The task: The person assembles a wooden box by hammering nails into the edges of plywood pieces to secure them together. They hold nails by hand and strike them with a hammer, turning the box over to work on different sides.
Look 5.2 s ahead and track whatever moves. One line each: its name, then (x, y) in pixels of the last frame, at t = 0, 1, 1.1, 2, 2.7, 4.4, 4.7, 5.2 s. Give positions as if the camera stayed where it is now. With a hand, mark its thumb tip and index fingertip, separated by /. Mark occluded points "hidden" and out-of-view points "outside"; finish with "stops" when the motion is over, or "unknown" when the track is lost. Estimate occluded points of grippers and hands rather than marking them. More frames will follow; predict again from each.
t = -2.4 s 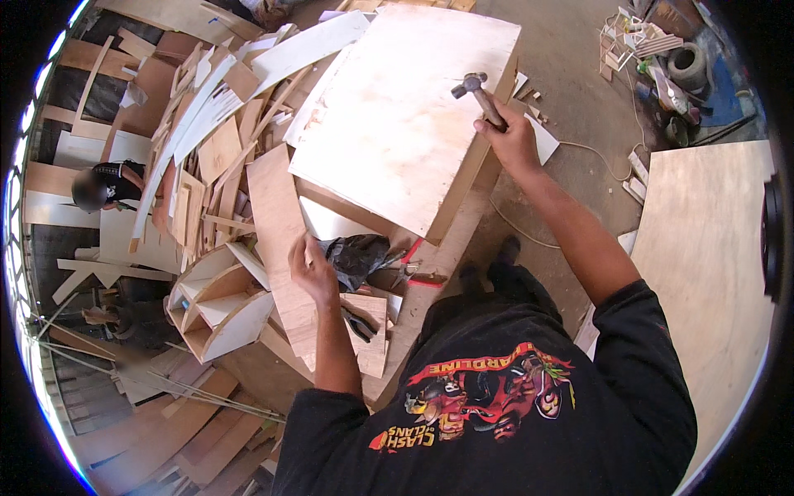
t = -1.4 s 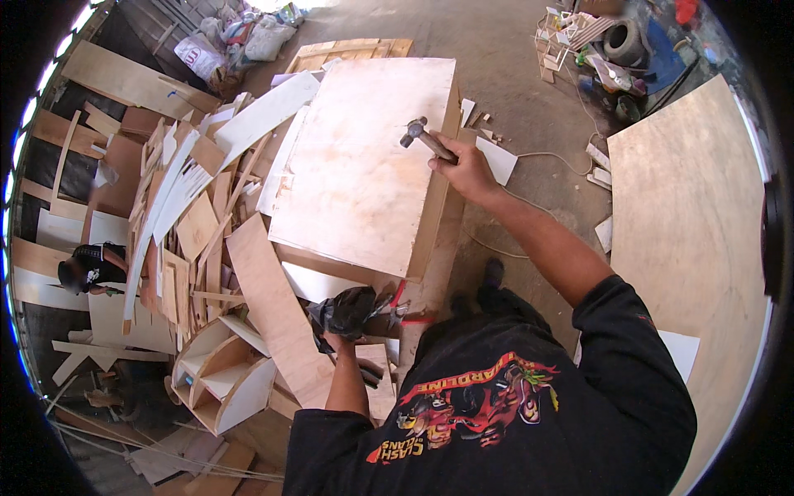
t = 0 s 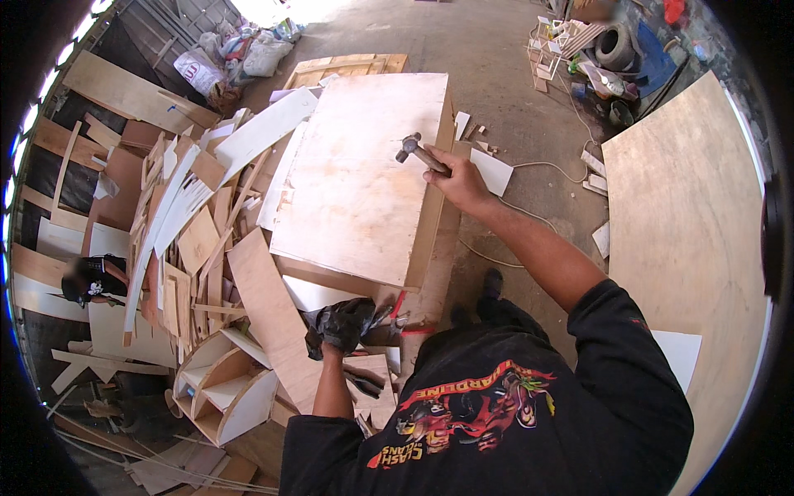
ball-peen hammer with wooden handle: (421, 154) (419, 154) (426, 152) (414, 158) (433, 135) (442, 144) stops
small nail: hidden hidden hidden (393, 176) (426, 158) (424, 168) hidden hidden
left hand: (366, 317)/(369, 306) (318, 333)/(315, 329) (315, 332)/(314, 328) (389, 181)/(390, 172) (421, 160)/(421, 155) (425, 173)/(417, 170) (421, 172)/(417, 167) (423, 213)/(418, 173)
right hand: (423, 174)/(426, 144) (422, 175)/(423, 145) (430, 173)/(432, 146) (419, 182)/(428, 135) (428, 157)/(435, 146) (471, 160)/(460, 138) (472, 163)/(459, 142) (478, 163)/(465, 139)

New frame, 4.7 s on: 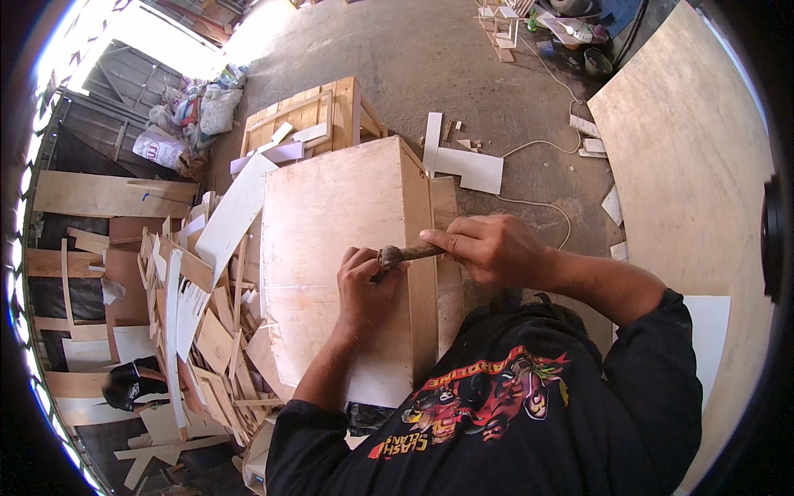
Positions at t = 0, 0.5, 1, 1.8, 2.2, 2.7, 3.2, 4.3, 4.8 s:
ball-peen hammer with wooden handle: (409, 253) (418, 247) (409, 257) (408, 252) (415, 242) (408, 253) (411, 251) (410, 253) (378, 250)
left hand: (399, 265)/(393, 262) (414, 310)/(396, 272) (410, 310)/(400, 272) (410, 312)/(400, 273) (410, 311)/(401, 274) (409, 312)/(400, 274) (408, 311)/(395, 273) (409, 312)/(389, 272) (406, 307)/(385, 276)
right hand: (453, 258)/(430, 239) (461, 252)/(438, 228) (456, 261)/(426, 239) (456, 258)/(426, 235) (453, 257)/(429, 224) (461, 259)/(426, 233) (457, 259)/(430, 236) (455, 253)/(422, 232) (394, 272)/(391, 248)

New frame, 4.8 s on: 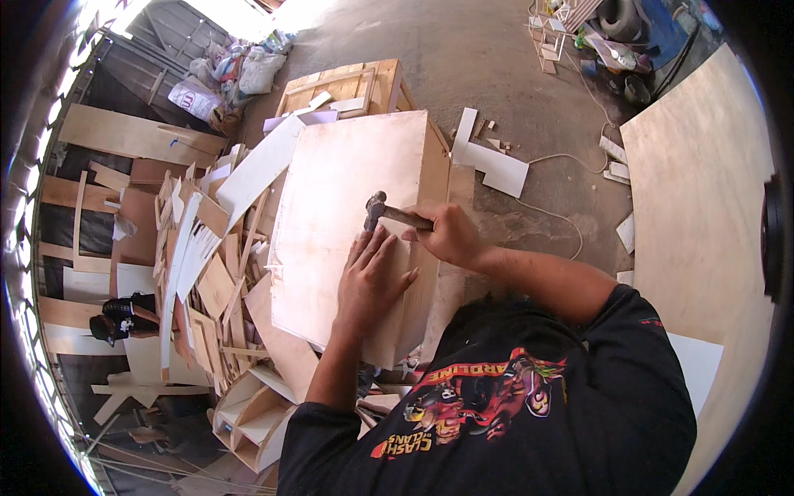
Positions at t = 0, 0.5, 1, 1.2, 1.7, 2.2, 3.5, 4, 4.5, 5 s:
ball-peen hammer with wooden handle: (392, 213) (432, 183) (443, 161) (445, 158) (450, 155) (450, 155) (410, 201) (409, 209) (383, 208) (355, 212)
small nail: hidden hidden hidden hidden hidden hidden (401, 248) (395, 237) (386, 232) (373, 238)
left hand: (408, 272)/(395, 238) (371, 338)/(357, 322) (359, 376)/(361, 375) (371, 366)/(370, 366) (383, 363)/(380, 364) (358, 372)/(363, 373) (400, 253)/(397, 248) (395, 241)/(393, 245) (383, 233)/(392, 245) (364, 238)/(373, 237)
right hand: (404, 236)/(405, 214) (432, 210)/(431, 192) (445, 187)/(439, 169) (448, 184)/(443, 164) (451, 182)/(448, 162) (452, 183)/(449, 163) (415, 225)/(420, 208) (412, 231)/(417, 218) (388, 227)/(390, 228) (369, 225)/(384, 225)

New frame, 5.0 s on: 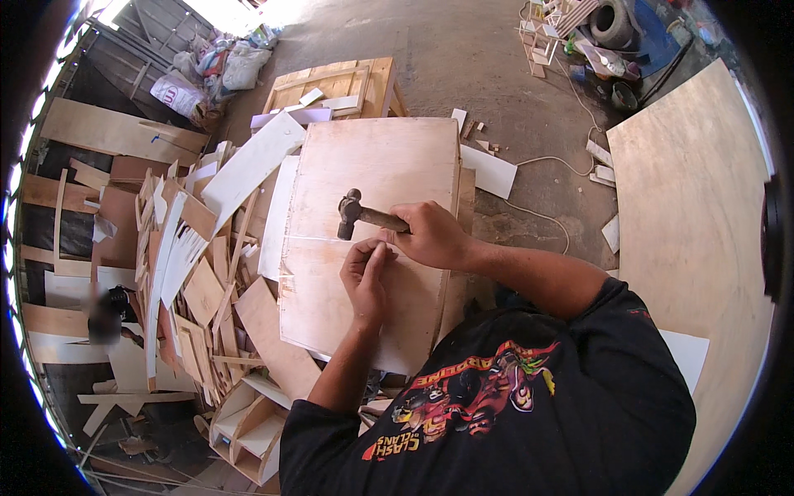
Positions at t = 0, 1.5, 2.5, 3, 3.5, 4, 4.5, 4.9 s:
ball-peen hammer with wooden handle: (368, 216) (419, 228) (445, 246) (447, 268) (442, 279) (450, 256) stops
small nail: (386, 243) (422, 270) (429, 286) stops
left hand: (377, 243)/(385, 242) (418, 274)/(415, 268) (428, 295)/(426, 286) (428, 297)/(424, 292) unknown
right hand: (384, 230)/(397, 230) (431, 249)/(441, 241) (462, 262)/(467, 252) (472, 276)/(470, 262) (469, 283)/(460, 263) (476, 268)/(467, 244) stops

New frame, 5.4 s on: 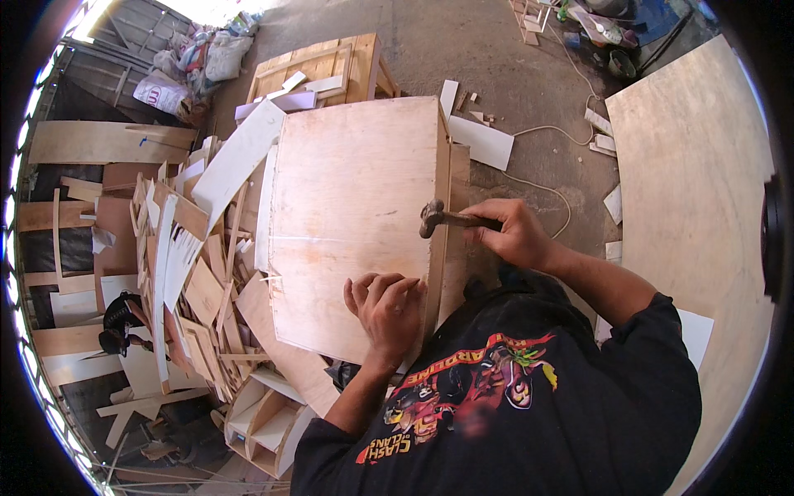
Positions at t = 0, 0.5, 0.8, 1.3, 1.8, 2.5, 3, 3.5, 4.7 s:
ball-peen hammer with wooden handle: (450, 218) (452, 219) (453, 218) (447, 235) (441, 267) (438, 276) (440, 271) (443, 273) (434, 277)
left hand: (419, 286)/(415, 284) (413, 286)/(408, 283) (420, 288)/(416, 285) (417, 289)/(417, 285) (423, 287)/(418, 288) (423, 286)/(416, 289) (426, 291)/(416, 284) (432, 308)/(416, 286) (431, 304)/(423, 289)
right hand: (470, 236)/(462, 220) (471, 235)/(466, 220) (469, 235)/(466, 220) (472, 246)/(462, 227) (476, 270)/(457, 250) (469, 280)/(456, 258) (476, 270)/(459, 250) (474, 276)/(458, 254) (468, 277)/(452, 257)

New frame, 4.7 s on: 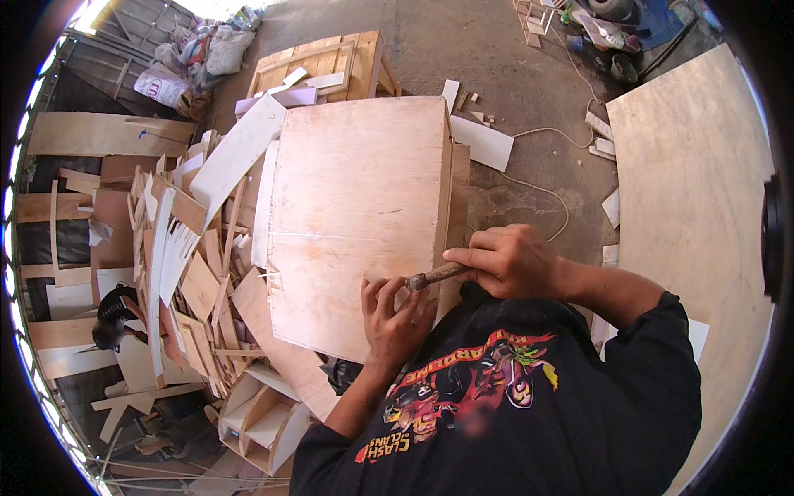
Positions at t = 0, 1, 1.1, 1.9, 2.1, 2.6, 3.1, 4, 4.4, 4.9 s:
ball-peen hammer with wooden handle: (434, 275) (438, 276) (439, 275) (432, 278) (432, 281) (436, 283) (441, 275) (438, 267) (462, 136) (437, 103)
left hand: (429, 303)/(423, 287) (428, 302)/(423, 287) (428, 302)/(422, 286) (428, 300)/(415, 280) (427, 300)/(414, 281) (428, 301)/(415, 280) (427, 301)/(415, 279) (427, 299)/(413, 278) (380, 274)/(345, 237) (307, 293)/(276, 282)
right hand: (468, 277)/(453, 256) (473, 274)/(454, 257) (472, 274)/(454, 256) (471, 277)/(450, 257) (470, 277)/(449, 261) (473, 279)/(448, 266) (476, 274)/(454, 257) (469, 267)/(454, 245) (452, 160)/(459, 145) (421, 128)/(439, 91)

